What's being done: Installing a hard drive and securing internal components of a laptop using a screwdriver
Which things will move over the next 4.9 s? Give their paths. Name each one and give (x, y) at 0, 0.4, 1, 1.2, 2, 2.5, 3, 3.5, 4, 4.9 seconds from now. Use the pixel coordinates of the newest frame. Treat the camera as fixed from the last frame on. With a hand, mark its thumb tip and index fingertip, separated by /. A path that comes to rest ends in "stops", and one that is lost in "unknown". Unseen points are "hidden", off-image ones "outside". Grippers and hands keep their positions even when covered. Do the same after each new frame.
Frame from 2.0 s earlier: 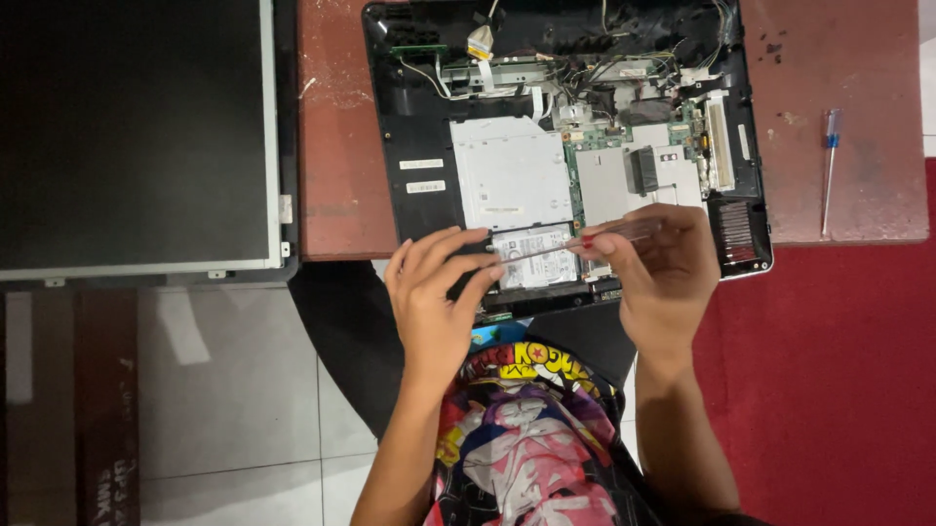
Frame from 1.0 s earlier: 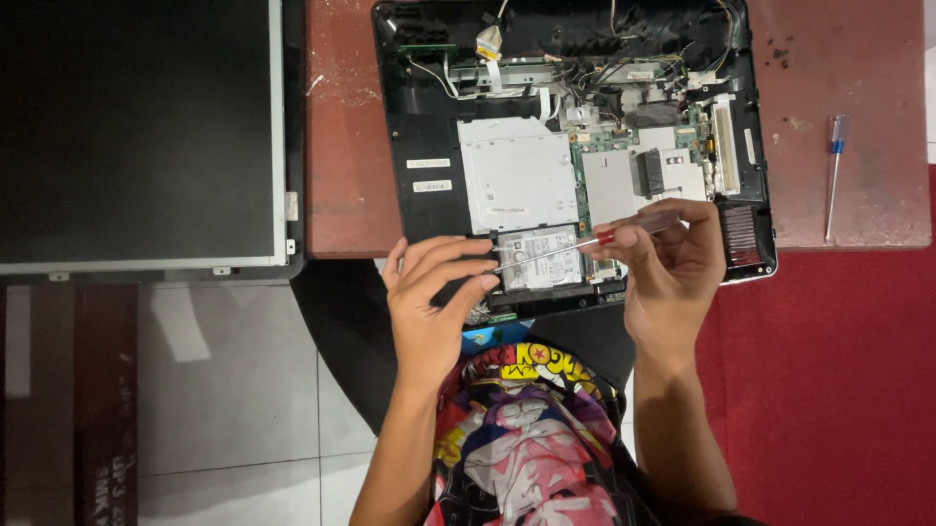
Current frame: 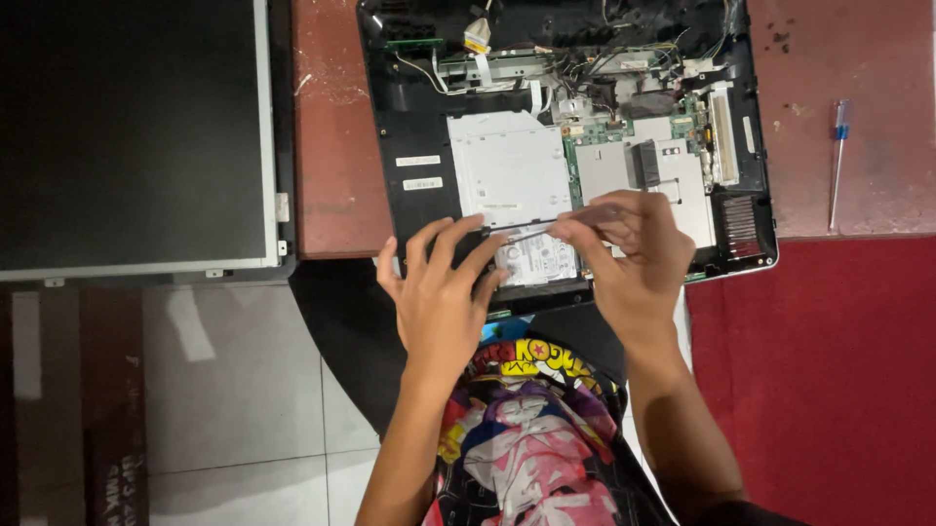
screwdriver with clear and red handle: (559, 225) (544, 219) (541, 219) (539, 221) (537, 223) (540, 223) (551, 228) (546, 233) (556, 245) (590, 243)
left hand: (505, 268)/(500, 241) (504, 258)/(493, 237) (497, 263)/(493, 238) (496, 262)/(493, 238) (493, 256)/(493, 236) (493, 254)/(492, 236) (495, 254)/(491, 236) (497, 254)/(479, 238) (498, 254)/(485, 254) (504, 272)/(497, 271)
right hand: (560, 220)/(599, 203) (546, 213)/(576, 198) (540, 217)/(567, 200) (538, 222)/(566, 204) (539, 220)/(567, 202) (541, 221)/(570, 205) (552, 224)/(583, 209) (549, 232)/(577, 215) (560, 241)/(594, 225) (621, 230)/(650, 207)

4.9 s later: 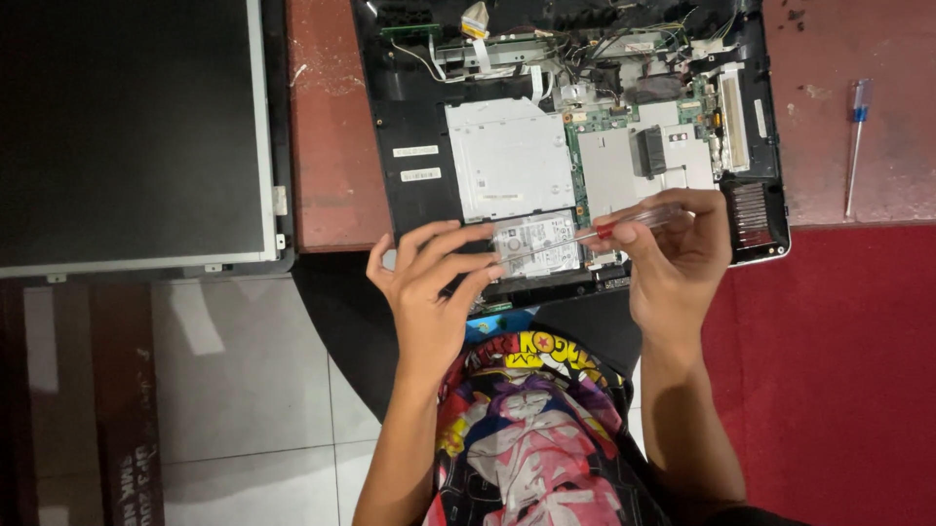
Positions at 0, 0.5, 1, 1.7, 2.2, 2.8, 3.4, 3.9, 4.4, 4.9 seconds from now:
screwdriver with clear and red handle: (594, 235) (575, 228) (538, 220) (533, 221) (527, 221) (510, 227) hidden hidden hidden hidden
left hand: (506, 266)/(498, 266) (509, 263)/(498, 248) (498, 256)/(491, 232) (494, 256)/(489, 230) (495, 258)/(486, 228) (498, 242)/(481, 221) (539, 228)/(537, 219) (535, 224)/(536, 212) (543, 232)/(544, 213) (513, 228)/(542, 225)
right hand: (626, 222)/(657, 198) (580, 228)/(622, 176) (529, 225)/(555, 176) (531, 222)/(549, 178) (519, 225)/(534, 190) (492, 229)/(509, 221) (500, 235)/(498, 239) (500, 234)/(510, 239) (506, 228)/(508, 235) (502, 234)/(498, 230)

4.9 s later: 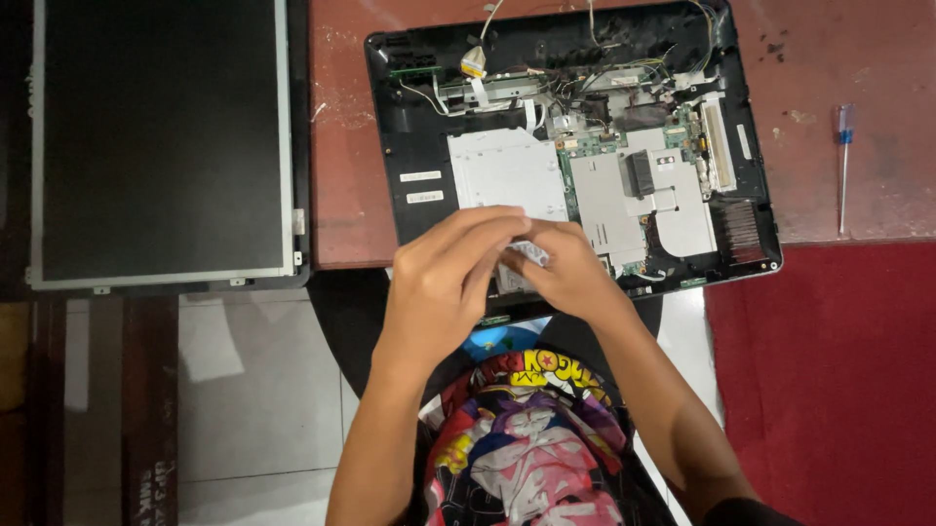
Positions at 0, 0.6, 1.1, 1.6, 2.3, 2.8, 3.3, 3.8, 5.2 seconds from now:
screwdriver with clear and red handle: hidden hidden (500, 244) (506, 241) (500, 242) (501, 245) (499, 243) (498, 241) (861, 305)
left hand: (504, 234)/(530, 231) (519, 235)/(537, 223) (527, 239)/(529, 217) (532, 243)/(532, 219) (528, 234)/(523, 227) (532, 235)/(523, 232) (537, 236)/(522, 229) (534, 234)/(521, 225) (784, 156)/(793, 150)
right hand: (503, 248)/(499, 244) (498, 253)/(499, 249) (497, 242)/(498, 248) (495, 249)/(501, 241) (494, 240)/(509, 234) (493, 244)/(505, 234) (492, 242)/(507, 235) (494, 236)/(518, 235) (889, 319)/(902, 316)

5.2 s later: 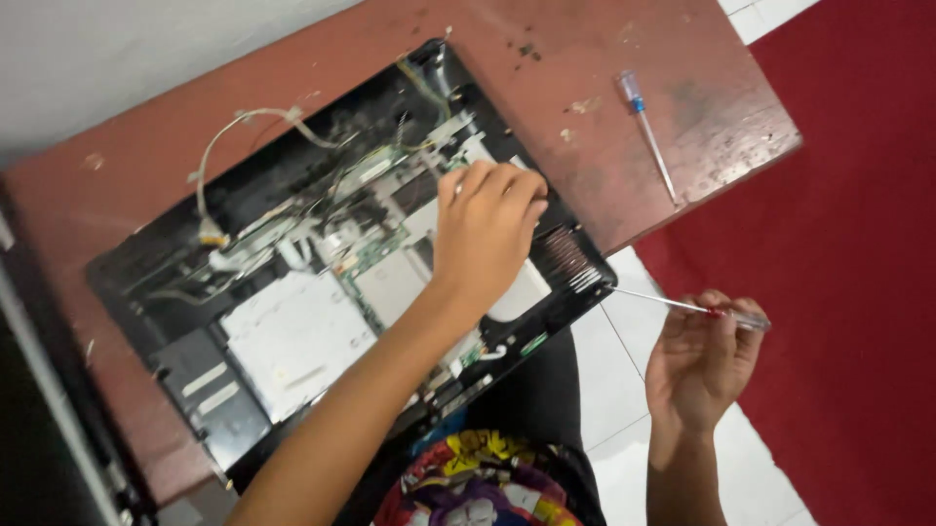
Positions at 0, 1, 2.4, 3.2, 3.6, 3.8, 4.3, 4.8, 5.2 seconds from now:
screwdriver with clear and red handle: (693, 307) (695, 298) (425, 440) (397, 497) (397, 497) (395, 492) (396, 488) (393, 487) (388, 443)
left hand: (535, 199)/(533, 197) (552, 109)/(557, 96) outside outside outside outside outside outside (295, 522)/(238, 513)
right hand: (722, 316)/(735, 306) (720, 302)/(732, 293) (448, 430)/(453, 414) (419, 489)/(425, 466) (416, 497)/(427, 471) (413, 493)/(425, 468) (416, 486)/(424, 463) (408, 491)/(418, 462) (399, 446)/(408, 400)

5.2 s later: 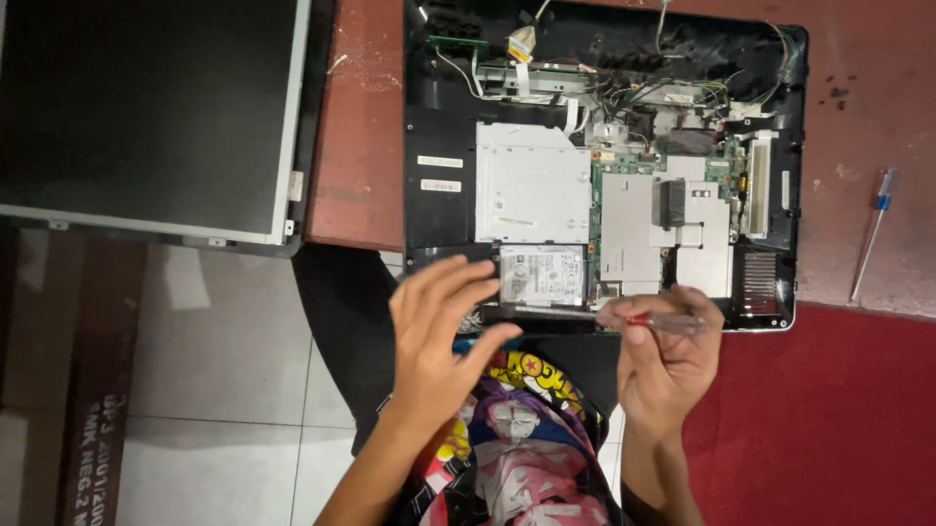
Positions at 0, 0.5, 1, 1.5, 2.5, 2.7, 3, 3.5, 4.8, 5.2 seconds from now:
screwdriver with clear and red handle: (622, 317) (577, 275) (572, 272) (571, 274) (563, 277) (558, 282) (545, 291) stops
left hand: (523, 326)/(494, 287) (512, 320)/(508, 272) (516, 314)/(507, 278) (516, 312)/(507, 278) (517, 311)/(505, 279) (516, 312)/(505, 280) (517, 312)/(502, 281) (520, 311)/(497, 281) (523, 307)/(495, 271) (526, 303)/(497, 274)
right hand: (635, 325)/(678, 294) (572, 276)/(614, 247) (567, 269)/(609, 251) (568, 270)/(607, 254) (556, 276)/(592, 261) (544, 282)/(576, 266) (525, 292)/(548, 276) (529, 287)/(549, 277) (533, 281)/(560, 272) (531, 289)/(555, 276)

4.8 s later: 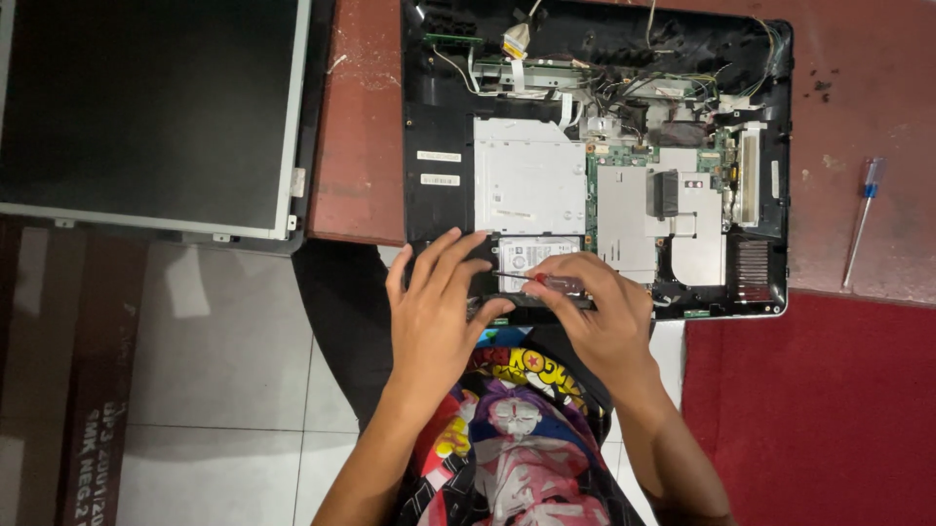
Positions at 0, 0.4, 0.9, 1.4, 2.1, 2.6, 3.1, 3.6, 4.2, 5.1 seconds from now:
screwdriver with clear and red handle: (541, 281) (542, 286) (514, 271) (519, 278) hidden hidden hidden hidden hidden hidden
left hand: (516, 304)/(487, 268) (519, 300)/(489, 271) (517, 305)/(485, 264) (516, 308)/(486, 264) (551, 298)/(555, 296) (551, 298)/(551, 300) (544, 301)/(540, 298) (550, 300)/(552, 297) (542, 295)/(543, 292) (557, 308)/(538, 293)
right hand: (524, 276)/(549, 266) (522, 283)/(544, 269) (507, 279)/(495, 251) (508, 289)/(497, 269) (504, 297)/(498, 285) (502, 294)/(506, 284) (507, 293)/(505, 276) (504, 292)/(513, 278) (514, 292)/(509, 283) (512, 304)/(519, 286)

